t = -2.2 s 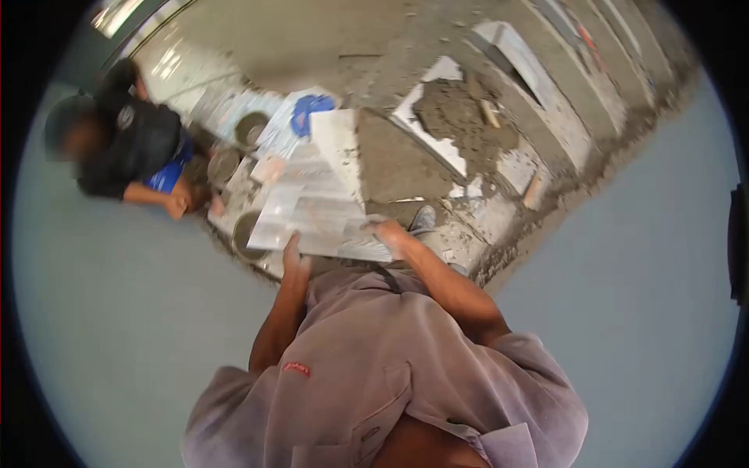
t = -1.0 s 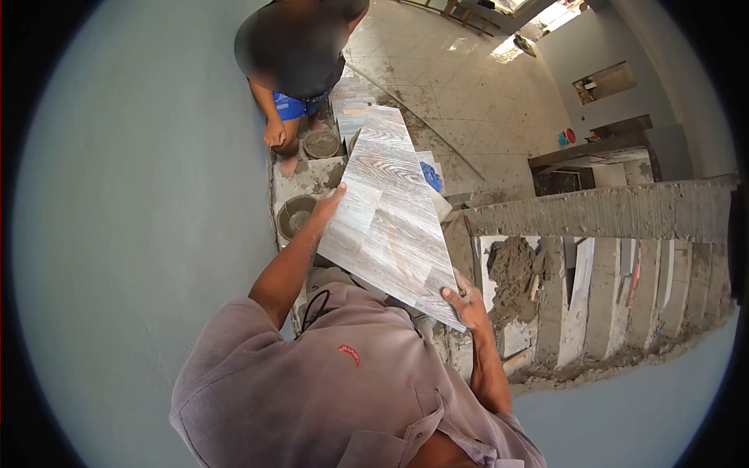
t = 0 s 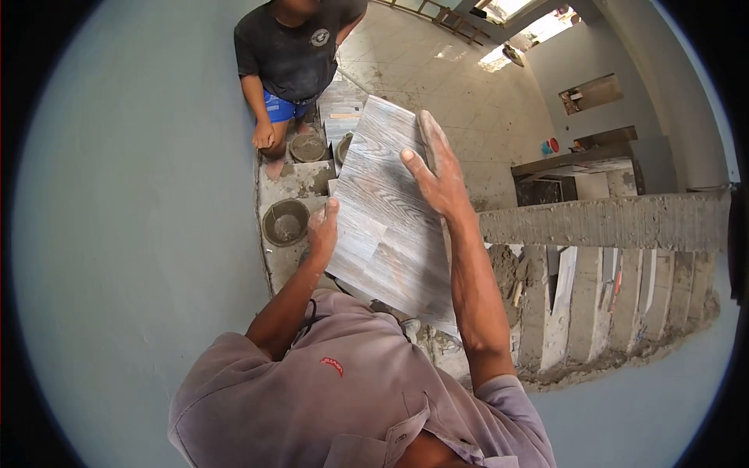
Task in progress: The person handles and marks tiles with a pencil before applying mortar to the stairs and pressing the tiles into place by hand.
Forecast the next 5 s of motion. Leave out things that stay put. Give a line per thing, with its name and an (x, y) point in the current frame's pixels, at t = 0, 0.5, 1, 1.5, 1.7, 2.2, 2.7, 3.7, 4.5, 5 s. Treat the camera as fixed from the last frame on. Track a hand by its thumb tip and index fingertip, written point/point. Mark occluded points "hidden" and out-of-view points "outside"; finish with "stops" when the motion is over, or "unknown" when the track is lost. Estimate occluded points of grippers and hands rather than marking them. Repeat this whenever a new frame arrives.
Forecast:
angle-cut wood-grain tile: (390, 211) (390, 216) (388, 218) (387, 220) (387, 219) (385, 220) (378, 220) (364, 240) (352, 241) (361, 248)
left hand: (332, 199)/(337, 207) (335, 199)/(339, 213) (335, 201)/(335, 219) (336, 201)/(338, 205) (334, 202)/(337, 207) (333, 203)/(334, 208) (326, 200)/(327, 208) (298, 205)/(303, 215) (293, 208)/(294, 221) (300, 220)/(301, 231)
right hand: (404, 152)/(426, 118) (415, 169)/(433, 134) (427, 186)/(440, 154) (446, 151)/(437, 123) (447, 149)/(433, 121) (449, 113)/(432, 80) (441, 234)/(436, 199) (465, 287)/(451, 280) (447, 282)/(440, 281) (456, 280)/(446, 276)

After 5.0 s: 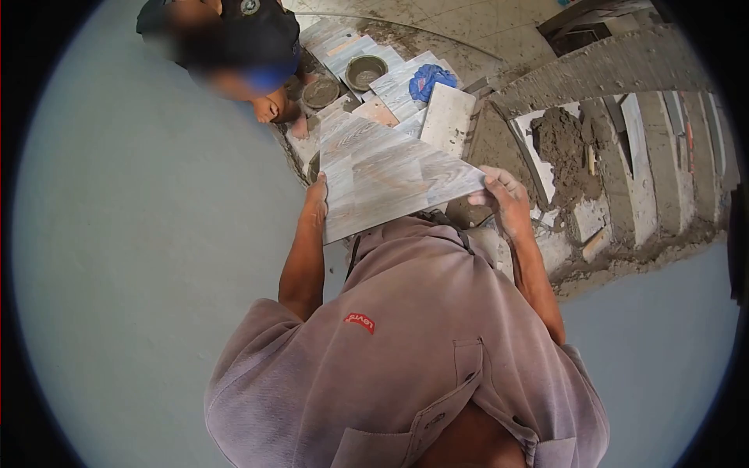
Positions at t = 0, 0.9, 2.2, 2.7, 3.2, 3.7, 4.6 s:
angle-cut wood-grain tile: (384, 173) (364, 191) (370, 185) (365, 174) (363, 165) (356, 157) (418, 169)
left hand: (323, 172)/(332, 179) (332, 189)/(346, 190) (325, 183)/(338, 185) (324, 179)/(337, 180) (327, 179)/(332, 171) (338, 175)/(338, 164) (363, 165)/(373, 161)
right hand: (488, 176)/(479, 173) (417, 196)/(418, 175) (445, 177)/(449, 167) (487, 162)/(482, 159) (488, 156)/(481, 151) (440, 167)/(435, 167) (449, 193)/(443, 189)

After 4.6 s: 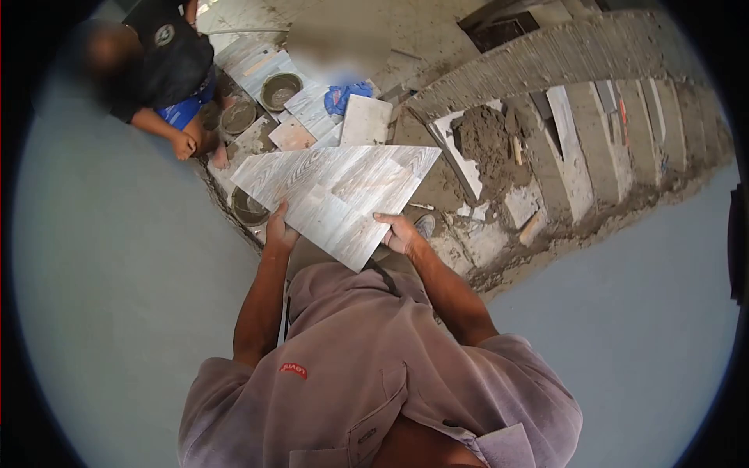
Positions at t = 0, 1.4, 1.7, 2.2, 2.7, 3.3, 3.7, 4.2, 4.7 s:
angle-cut wood-grain tile: (339, 197) (401, 187) (404, 186) (409, 183) (400, 207) stops
rectangular wood-grain tile: (562, 117) (562, 117) (562, 117) (562, 117) (584, 132) (505, 189) (412, 208) (399, 180) (399, 172)
left hand: (283, 198)/(293, 192) (376, 156)/(377, 158) (381, 153)/(383, 156) (386, 154)/(382, 158) (378, 185)/(368, 182) (449, 166)/(446, 172) (369, 157)/(363, 169) (390, 128)/(376, 124) (383, 127)/(379, 121)
right hand: (375, 215)/(369, 210) (419, 221)/(420, 221) (424, 221)/(424, 222) (556, 144)/(549, 141) (565, 131)/(564, 129) (502, 220)/(509, 219) (472, 238)/(466, 233) (427, 214)/(428, 213) (421, 210)/(426, 208)

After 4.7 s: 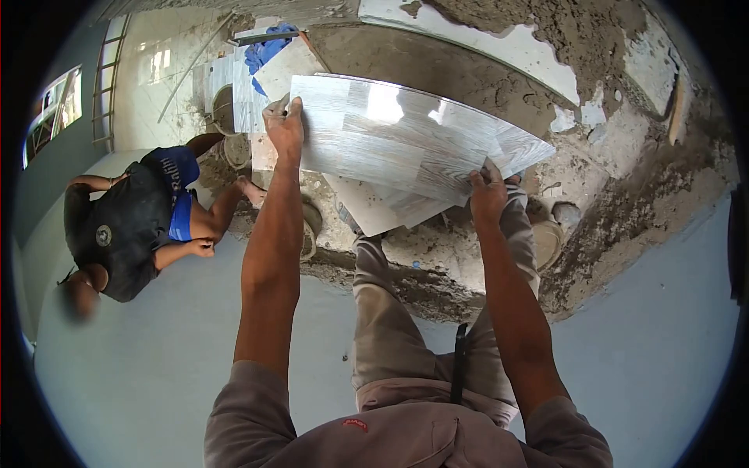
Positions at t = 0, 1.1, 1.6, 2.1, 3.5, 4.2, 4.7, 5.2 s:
rectangular wood-grain tile: (392, 135) (395, 134) (390, 133) (391, 135) (407, 137) (406, 136) (398, 140) (396, 138)
left hand: (300, 100)/(291, 94) (302, 100)/(294, 93) (302, 98)/(294, 90) (303, 98)/(296, 89) (422, 100)/(424, 85) stops
right hand: (474, 174)/(484, 161) (495, 128)/(498, 119) (490, 121)/(491, 114) (493, 121)/(492, 114) (503, 123)/(501, 117) (468, 198)/(474, 200) (466, 196)/(464, 202) (468, 197)/(466, 202)

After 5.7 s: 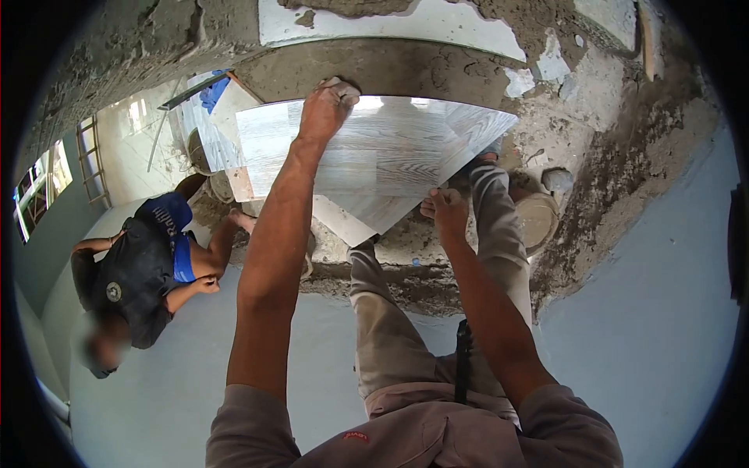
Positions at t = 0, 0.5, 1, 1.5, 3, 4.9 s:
rectangular wood-grain tile: (345, 147) (346, 146) (347, 147) (343, 150) (346, 148) (298, 155)
left hand: (355, 99)/(353, 92) (356, 99)/(354, 92) (356, 100)/(354, 91) (355, 98)/(350, 91) (362, 97)/(354, 92) (350, 219)/(336, 203)
right hand: (434, 189)/(432, 194) (434, 190)/(433, 194) (434, 190)/(433, 194) (432, 191)/(432, 195) (432, 191)/(432, 194) (449, 196)/(448, 197)

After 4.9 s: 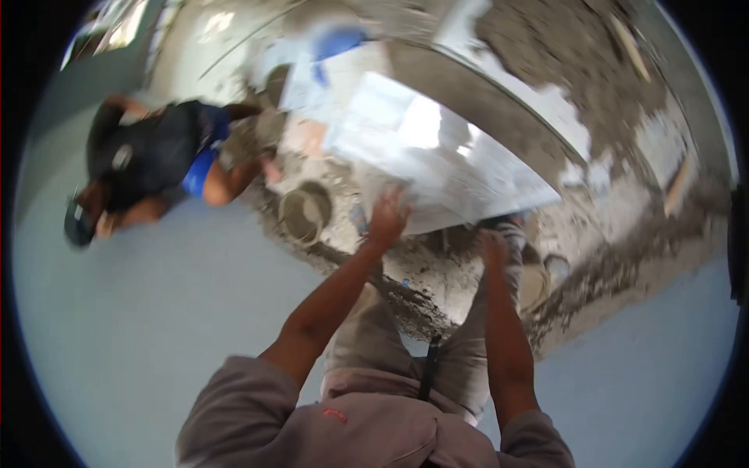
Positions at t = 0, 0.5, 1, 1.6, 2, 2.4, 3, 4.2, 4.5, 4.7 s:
dark pencil: hidden hidden hidden hidden hidden hidden (175, 224) (401, 126) (414, 90) (406, 79)
left hand: (410, 206)/(406, 188) (295, 300)/(298, 297) (295, 327)/(298, 322) (268, 320)/(275, 324) (275, 329)/(281, 327) (269, 328)/(278, 325) (271, 327)/(280, 322) (369, 188)/(352, 158) (441, 145)/(414, 105) (442, 148)/(415, 108)
right hand: (485, 231)/(482, 232) (365, 225)/(371, 217) (245, 279)/(246, 279) (183, 219)/(188, 203) (162, 201)/(168, 197) (158, 196)/(167, 191) (171, 215)/(180, 209) (409, 144)/(412, 126) (425, 98)/(422, 88) (421, 86)/(418, 80)

